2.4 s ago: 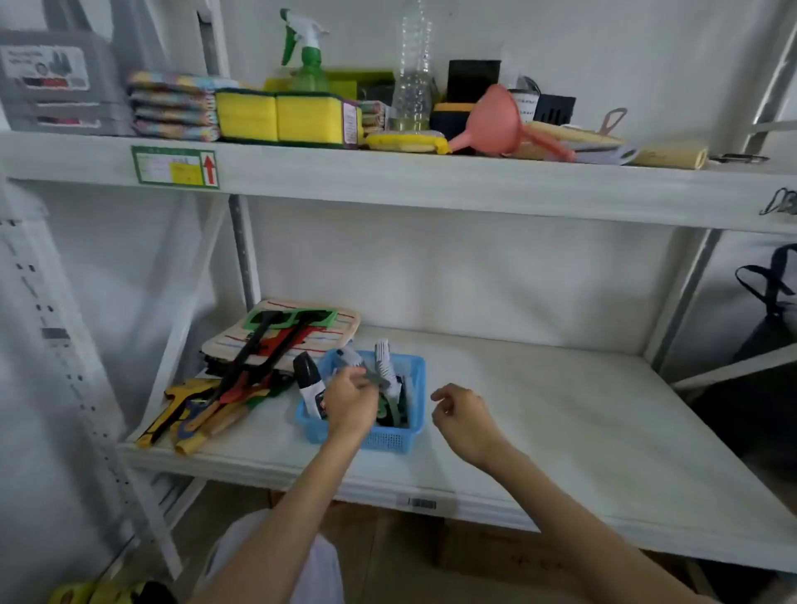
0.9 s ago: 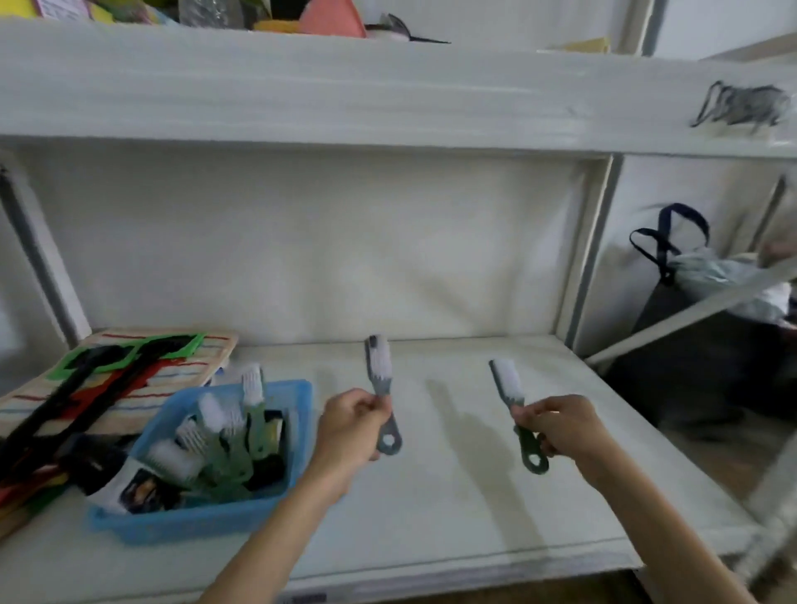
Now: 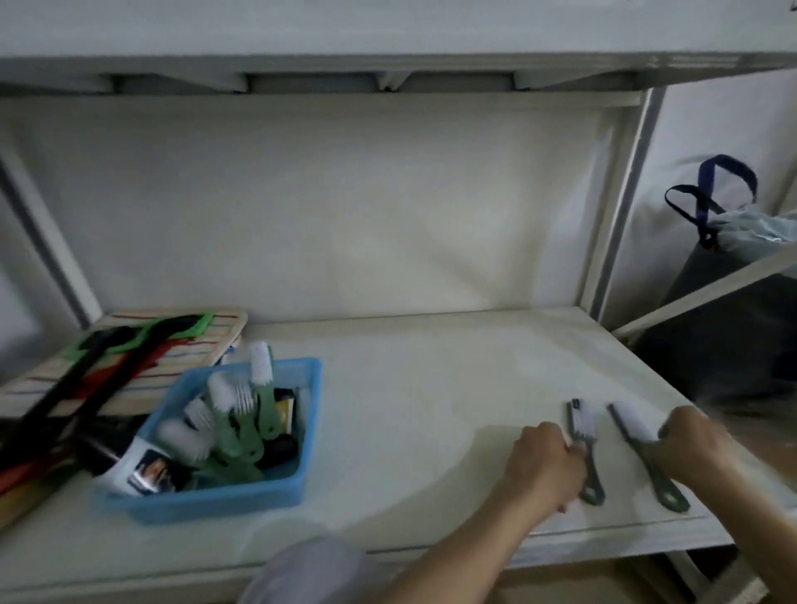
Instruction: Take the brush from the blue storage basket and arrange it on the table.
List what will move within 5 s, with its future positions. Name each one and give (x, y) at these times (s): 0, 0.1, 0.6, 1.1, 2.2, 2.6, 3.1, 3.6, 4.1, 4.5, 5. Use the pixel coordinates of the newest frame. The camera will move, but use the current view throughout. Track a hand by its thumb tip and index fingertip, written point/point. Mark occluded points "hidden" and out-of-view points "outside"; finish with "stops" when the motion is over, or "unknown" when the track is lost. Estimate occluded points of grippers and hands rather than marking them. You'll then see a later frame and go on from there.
gray-blue brush: (585, 448) (566, 444) stops
dark green brush: (648, 456) (557, 455) stops
green brush: (264, 389) (264, 389) (264, 389) (261, 376) (529, 437) (507, 409) (505, 443) stops
green brush: hidden hidden hidden (231, 390) (482, 451) (464, 449) (434, 445) stops
green brush: hidden hidden hidden hidden (240, 412) (240, 412) (218, 401) (231, 405) (302, 373) (449, 451) (439, 438)
green brush: hidden hidden hidden hidden (216, 440) (216, 440) (183, 421) (197, 416) (235, 378) (388, 431) (395, 453)
left hand: (576, 443)/(567, 463) (534, 433)/(532, 454) (241, 421)/(228, 427) (251, 418)/(246, 417) (496, 458)/(476, 483) (463, 416)/(438, 457) (229, 447)/(226, 450) (223, 439)/(224, 450) (273, 379)/(264, 400) (406, 423)/(400, 445) (396, 388)/(382, 422)
right hand: (642, 442)/(664, 449) (609, 419)/(618, 420) (321, 388)/(316, 399) (280, 411)/(276, 416) (550, 470)/(556, 502) (483, 433)/(508, 463) (242, 416)/(255, 430) (243, 437)/(242, 440) (314, 399)/(309, 418) (462, 467)/(474, 495) (438, 430)/(456, 443)

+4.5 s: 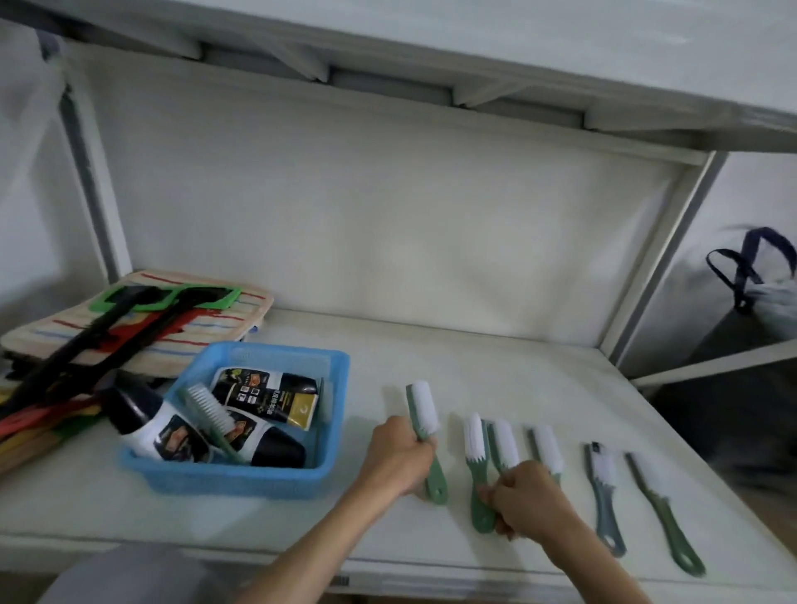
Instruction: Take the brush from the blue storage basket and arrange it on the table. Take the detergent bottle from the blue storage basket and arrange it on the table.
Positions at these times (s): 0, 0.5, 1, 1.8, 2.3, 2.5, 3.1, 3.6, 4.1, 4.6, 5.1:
green brush: (426, 440) (447, 463) (430, 436) stops
dark green brush: (325, 401) (325, 401) (318, 392) (385, 364) (410, 430) (404, 443) (397, 432) stops
green brush: (217, 421) (217, 421) (250, 407) (318, 379) (377, 425) (374, 423) (374, 464) stops
white bottle with black cap: (152, 423) (152, 423) (152, 423) (152, 423) (152, 423) (152, 423) (152, 423) (173, 418) (201, 373) (391, 329) (381, 352)
white bottle with black cap: (259, 441) (259, 441) (259, 441) (259, 441) (259, 441) (259, 441) (259, 441) (234, 432) (266, 402) (439, 349) (439, 367)
left hand: (432, 434)/(424, 455) (433, 398)/(416, 429) (239, 413)/(222, 406) (313, 372)/(311, 399) (383, 447)/(381, 452) (364, 463)/(363, 441) (349, 382)/(359, 378) (212, 418)/(122, 363) (233, 359)/(196, 334) (408, 332)/(392, 308) (390, 364)/(368, 326)
right hand: (484, 489)/(497, 520) (469, 447)/(486, 464) (317, 408)/(329, 408) (410, 378)/(409, 400) (405, 473)/(415, 459) (396, 477)/(408, 465) (377, 363)/(360, 367) (252, 430)/(278, 420) (261, 391)/(285, 400) (437, 340)/(446, 331) (446, 375)/(460, 335)

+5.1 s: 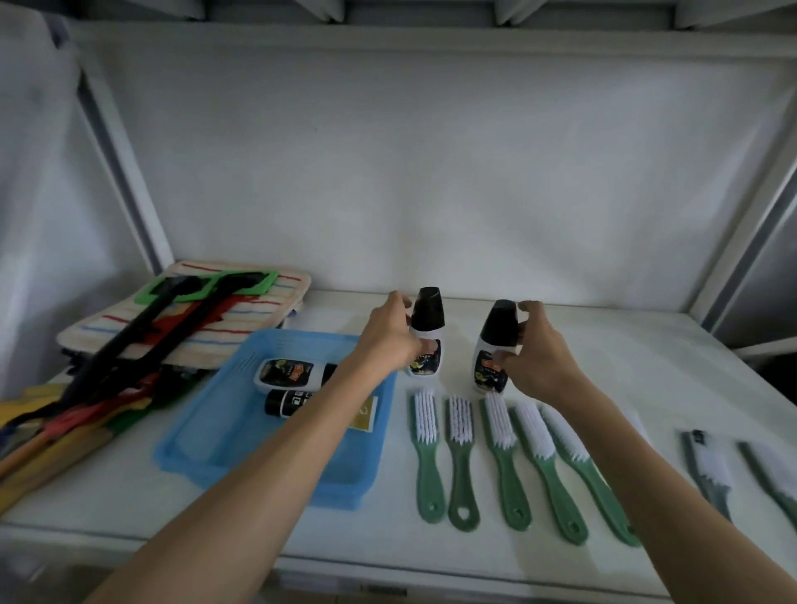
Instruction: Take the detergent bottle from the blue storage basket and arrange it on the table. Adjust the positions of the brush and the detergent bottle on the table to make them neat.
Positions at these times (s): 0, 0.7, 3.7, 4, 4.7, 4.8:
gray-blue brush: (710, 476) (710, 476) (710, 476) (715, 481) (727, 494) (737, 495)
dark green brush: (772, 479) (772, 479) (772, 479) (772, 479) outside outside
white bottle with black cap: (296, 374) (308, 375) (541, 345) stops
black and yellow tube: (318, 407) (316, 415) (668, 360) (684, 357) (673, 365) (673, 365)
left hand: (437, 346)/(410, 304) (293, 423)/(289, 400) (686, 403)/(650, 370) (694, 369)/(651, 339) (748, 549)/(763, 528) (772, 561)/(782, 532)
right hand: (504, 356)/(518, 308) (330, 382)/(337, 366) unknown

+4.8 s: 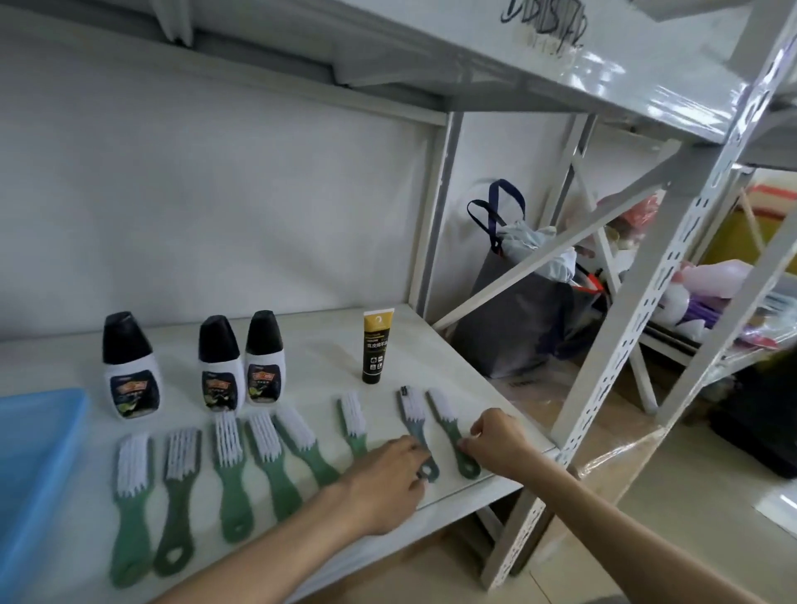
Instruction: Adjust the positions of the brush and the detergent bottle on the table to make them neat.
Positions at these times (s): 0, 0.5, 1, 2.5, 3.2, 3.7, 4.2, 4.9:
gray-blue brush: (416, 431) (430, 425) (420, 413) (107, 498) stops
dark green brush: (452, 431) (460, 404) (439, 430) stops
green brush: (354, 425) (354, 425) (350, 434) (372, 442) (422, 403) (440, 426) stops
green brush: (306, 446) (306, 446) (306, 446) (306, 446) (306, 446) (383, 417) (414, 434) (414, 434)
green brush: (273, 463) (273, 463) (273, 463) (273, 463) (273, 463) (273, 463) (295, 434) (399, 440)
green brush: (232, 476) (232, 476) (232, 476) (232, 476) (232, 476) (232, 476) (232, 476) (308, 445)
left hand: (424, 470)/(435, 447) (444, 466)/(436, 436) (383, 493)/(367, 444) (228, 568)/(214, 596) (359, 536)/(354, 465) (337, 518)/(318, 456) (290, 525)/(290, 458) (298, 512)/(287, 454)
right hand: (458, 439)/(473, 446) (476, 426)/(485, 431) (435, 442)/(444, 444) (190, 483)/(177, 486) (434, 437)/(435, 414) (396, 438)/(402, 435) (315, 466)/(324, 456) (331, 466)/(344, 456)

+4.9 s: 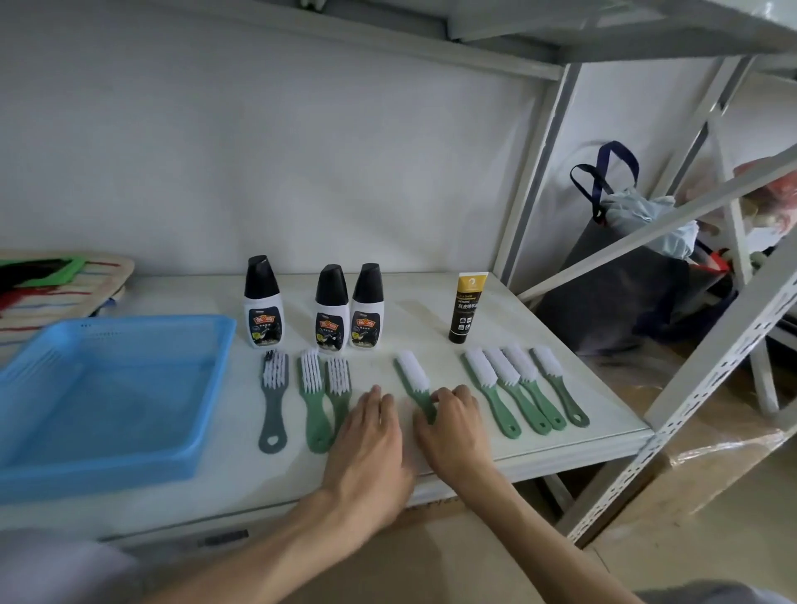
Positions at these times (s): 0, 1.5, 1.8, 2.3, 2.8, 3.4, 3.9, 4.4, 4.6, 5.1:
dark green brush: (560, 385) (560, 385) (560, 385) (560, 385) (551, 371) (365, 381) (367, 392) stops
green brush: (536, 386) (536, 386) (536, 386) (536, 386) (536, 386) (536, 386) (518, 363) (545, 361) stops
green brush: (517, 389) (517, 389) (517, 389) (517, 389) (517, 389) (517, 389) (517, 389) (511, 363) stops
green brush: (416, 381) (466, 387) stops
dark green brush: (339, 390) (421, 407) (375, 388) (321, 394) (325, 404) stops
green brush: (314, 399) (356, 398) (361, 411) (361, 411) (403, 396) (405, 370) (414, 392) (427, 383) (430, 377) (431, 375)
left hand: (399, 438)/(389, 390) (375, 437)/(372, 403) (314, 399)/(311, 366) (348, 434)/(343, 383) (418, 438)/(417, 395) (349, 385)/(360, 369) (389, 435)/(442, 391) (459, 428)/(461, 391) (464, 424)/(460, 389) (466, 428)/(479, 397)
right hand: (425, 407)/(435, 402) (431, 417)/(444, 417) (375, 394)/(389, 401) (417, 367)/(426, 388) (566, 402)/(583, 407) (385, 406)/(383, 416) (538, 393)/(546, 382) (518, 387)/(525, 393) (525, 383)/(528, 389) (512, 383)/(518, 387)

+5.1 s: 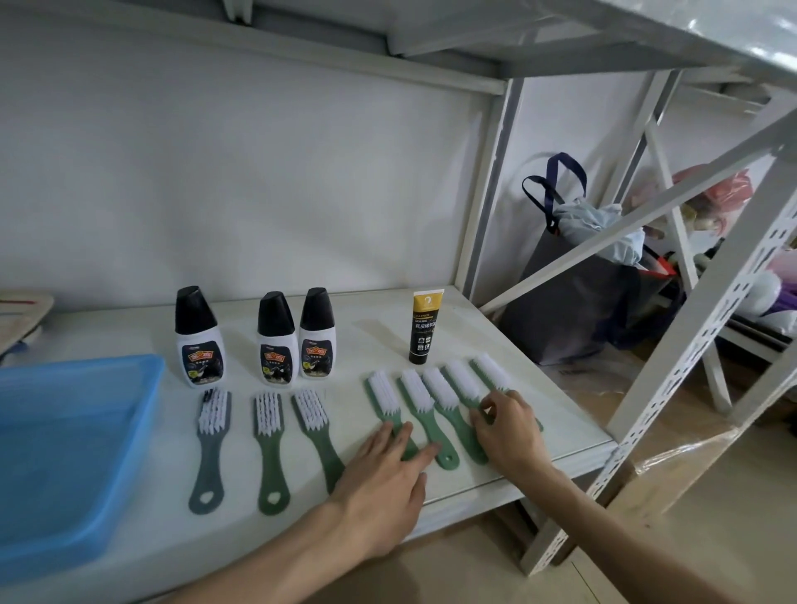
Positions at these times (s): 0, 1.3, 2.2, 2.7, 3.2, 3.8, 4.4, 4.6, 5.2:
gray-blue brush: (209, 448) (209, 448) (209, 448) (209, 448) (209, 448) (202, 427) (207, 427) (215, 460) (215, 460)
dark green brush: (319, 435) (319, 435) (319, 435) (319, 435) (312, 417) (266, 435) stops
green brush: (453, 412) (453, 412) (450, 388) (442, 384) (452, 409) stops
green brush: (428, 418) (428, 418) (428, 418) (408, 400) (414, 419) stops
dark green brush: (270, 451) (270, 451) (270, 451) (270, 451) (265, 422) (274, 418) (280, 442) stops
green brush: (387, 405) (385, 404) (376, 405) (369, 402) (369, 421) stops
white bottle with black cap: (316, 334) (316, 334) (316, 334) (316, 334) (316, 334) (316, 334) (316, 334) (316, 334) (345, 334)
left hand: (425, 462)/(439, 425) (440, 472)/(440, 422) (433, 474)/(432, 423) (423, 466)/(420, 415) (265, 485)/(269, 426) (219, 508)/(212, 438) (238, 472)/(239, 412) (192, 291)/(161, 235) (212, 324)/(206, 308)
right hand: (474, 405)/(480, 409) (487, 414)/(488, 416) (465, 411)/(467, 423) (435, 402)/(436, 393) (332, 442)/(337, 438) (240, 476)/(237, 455) (284, 402)/(281, 371) (297, 322)/(323, 265) (339, 300)/(337, 302)

